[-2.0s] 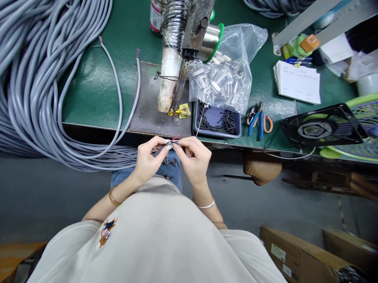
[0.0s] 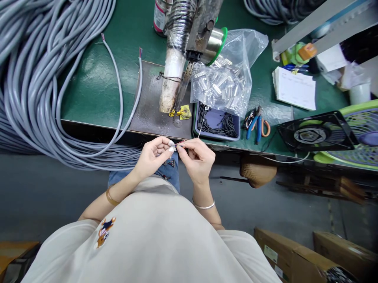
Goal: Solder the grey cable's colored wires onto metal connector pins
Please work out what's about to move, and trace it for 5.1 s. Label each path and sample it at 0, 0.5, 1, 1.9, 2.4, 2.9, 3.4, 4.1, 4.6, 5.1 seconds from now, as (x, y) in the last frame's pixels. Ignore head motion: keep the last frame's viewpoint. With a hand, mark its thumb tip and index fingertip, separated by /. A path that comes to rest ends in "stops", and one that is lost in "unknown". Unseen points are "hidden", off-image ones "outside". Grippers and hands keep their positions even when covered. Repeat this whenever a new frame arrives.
grey cable with colored wire ends: (170, 147) (171, 149) (172, 148) (168, 148) (168, 146) (168, 147) (169, 147) (168, 146) (152, 139) (145, 139)
thin silver wire piece: (201, 127) (202, 128) (195, 126) (198, 131) (200, 133) (198, 133) (196, 134) (197, 131) (203, 131) (198, 129)
left hand: (178, 150)/(172, 148) (178, 152)/(175, 148) (180, 152)/(179, 148) (172, 147)/(172, 150) (172, 145)/(168, 148) (175, 148)/(168, 151) (173, 150)/(167, 152) (173, 145)/(168, 149) (156, 140)/(149, 142) (150, 140)/(143, 143)
right hand: (178, 147)/(176, 148) (178, 147)/(175, 148) (178, 145)/(177, 148) (176, 143)/(175, 148) (193, 137)/(183, 147) (194, 134)/(188, 151) (180, 140)/(179, 147) (175, 143)/(174, 148) (196, 150)/(195, 140) (176, 147)/(178, 151)

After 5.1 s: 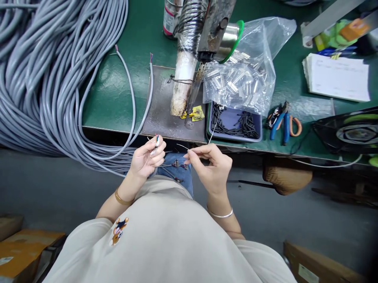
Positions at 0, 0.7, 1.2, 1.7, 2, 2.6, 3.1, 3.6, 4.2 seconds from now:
grey cable with colored wire ends: (157, 142) (167, 145) (145, 161) (172, 147) (177, 144) (171, 145) (173, 147) (175, 147) (177, 144)
metal pin connector: hidden hidden hidden hidden hidden (231, 112) (250, 112) (232, 114) (232, 125)
thin silver wire piece: (213, 132) (217, 132) (211, 132) (251, 117) hidden hidden hidden hidden hidden
left hand: (162, 143)/(155, 147) (170, 145)/(164, 148) (145, 165)/(144, 166) (176, 147)/(172, 150) (180, 144)/(176, 148) (176, 146)/(171, 149) (177, 147)/(173, 151) (180, 148)/(173, 151) (183, 146)/(176, 148)
right hand: (189, 151)/(191, 155) (198, 149)/(191, 149) (195, 150)/(190, 151) (234, 134)/(238, 135) (228, 109)/(230, 110) (233, 118)/(234, 119) (247, 114)/(246, 117) (240, 115)/(248, 117) (242, 129)/(240, 135)

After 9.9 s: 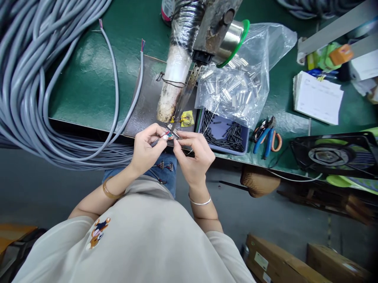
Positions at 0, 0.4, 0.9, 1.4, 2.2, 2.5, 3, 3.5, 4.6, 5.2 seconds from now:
grey cable with colored wire ends: (164, 137) (165, 138) (165, 140) (165, 149) (165, 148) (165, 150) (163, 142) (164, 137) (164, 136) (168, 147)
metal pin connector: (172, 132) (173, 133) (173, 136) (172, 148) (174, 148) (175, 151) (172, 138) (173, 131) (171, 132) (173, 140)
thin silver wire piece: (208, 126) (207, 127) (207, 128) (198, 129) (200, 130) (199, 131) (208, 136) (208, 128) stops
left hand: (168, 139)/(165, 141) (168, 139)/(166, 142) (169, 142)/(165, 144) (171, 152)/(166, 153) (171, 152)/(167, 153) (170, 154)/(166, 155) (170, 145)/(163, 147) (168, 139)/(165, 141) (168, 139)/(164, 138) (174, 149)/(168, 149)
right hand: (176, 141)/(176, 146) (177, 142)/(178, 148) (178, 144)/(178, 149) (175, 148)/(176, 151) (178, 151)/(178, 155) (187, 147)/(188, 152) (178, 149)/(178, 153) (178, 141)/(177, 145) (176, 142)/(175, 146) (178, 146)/(177, 149)

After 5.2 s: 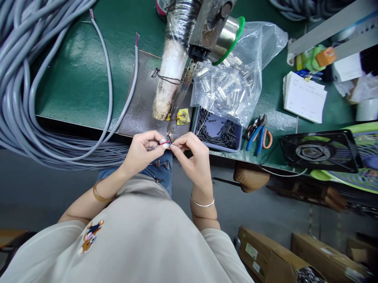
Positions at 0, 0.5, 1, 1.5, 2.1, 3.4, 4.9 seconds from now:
grey cable with colored wire ends: (164, 145) (160, 140) (160, 132) (160, 134) (160, 133) (158, 136) (161, 137)
metal pin connector: (169, 138) (168, 136) (168, 130) stops
left hand: (170, 147)/(164, 147) (166, 143)/(159, 142) (164, 134)/(159, 135) (164, 136)/(159, 137) (165, 136)/(160, 136) (165, 139)/(158, 137) (170, 142)/(160, 139)

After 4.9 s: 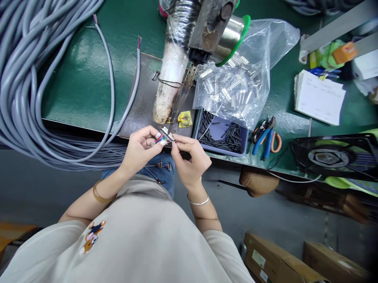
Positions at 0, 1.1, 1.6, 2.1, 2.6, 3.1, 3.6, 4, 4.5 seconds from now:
grey cable with colored wire ends: (161, 141) (159, 136) (163, 154) (149, 156) (153, 155) (151, 153) (143, 158) (156, 158) (155, 148)
metal pin connector: (167, 135) (166, 132) (172, 145) (163, 154) (164, 151) (162, 151) (157, 155) (162, 154) (163, 142)
thin silver wire piece: (207, 130) (203, 126) (204, 129) (202, 136) (200, 145) (201, 147) (202, 150) (203, 153) (184, 153)
left hand: (170, 146)/(160, 143) (167, 138)/(159, 139) (171, 160)/(167, 156) (153, 161)/(149, 157) (160, 159)/(151, 155) (152, 156)/(150, 152) (142, 165)/(140, 161) (163, 165)/(157, 159) (164, 152)/(153, 151)
right hand: (173, 144)/(173, 148) (168, 142)/(169, 145) (171, 148)/(177, 153) (191, 161)/(187, 161) (172, 163)/(170, 168) (179, 159)/(183, 158) unknown

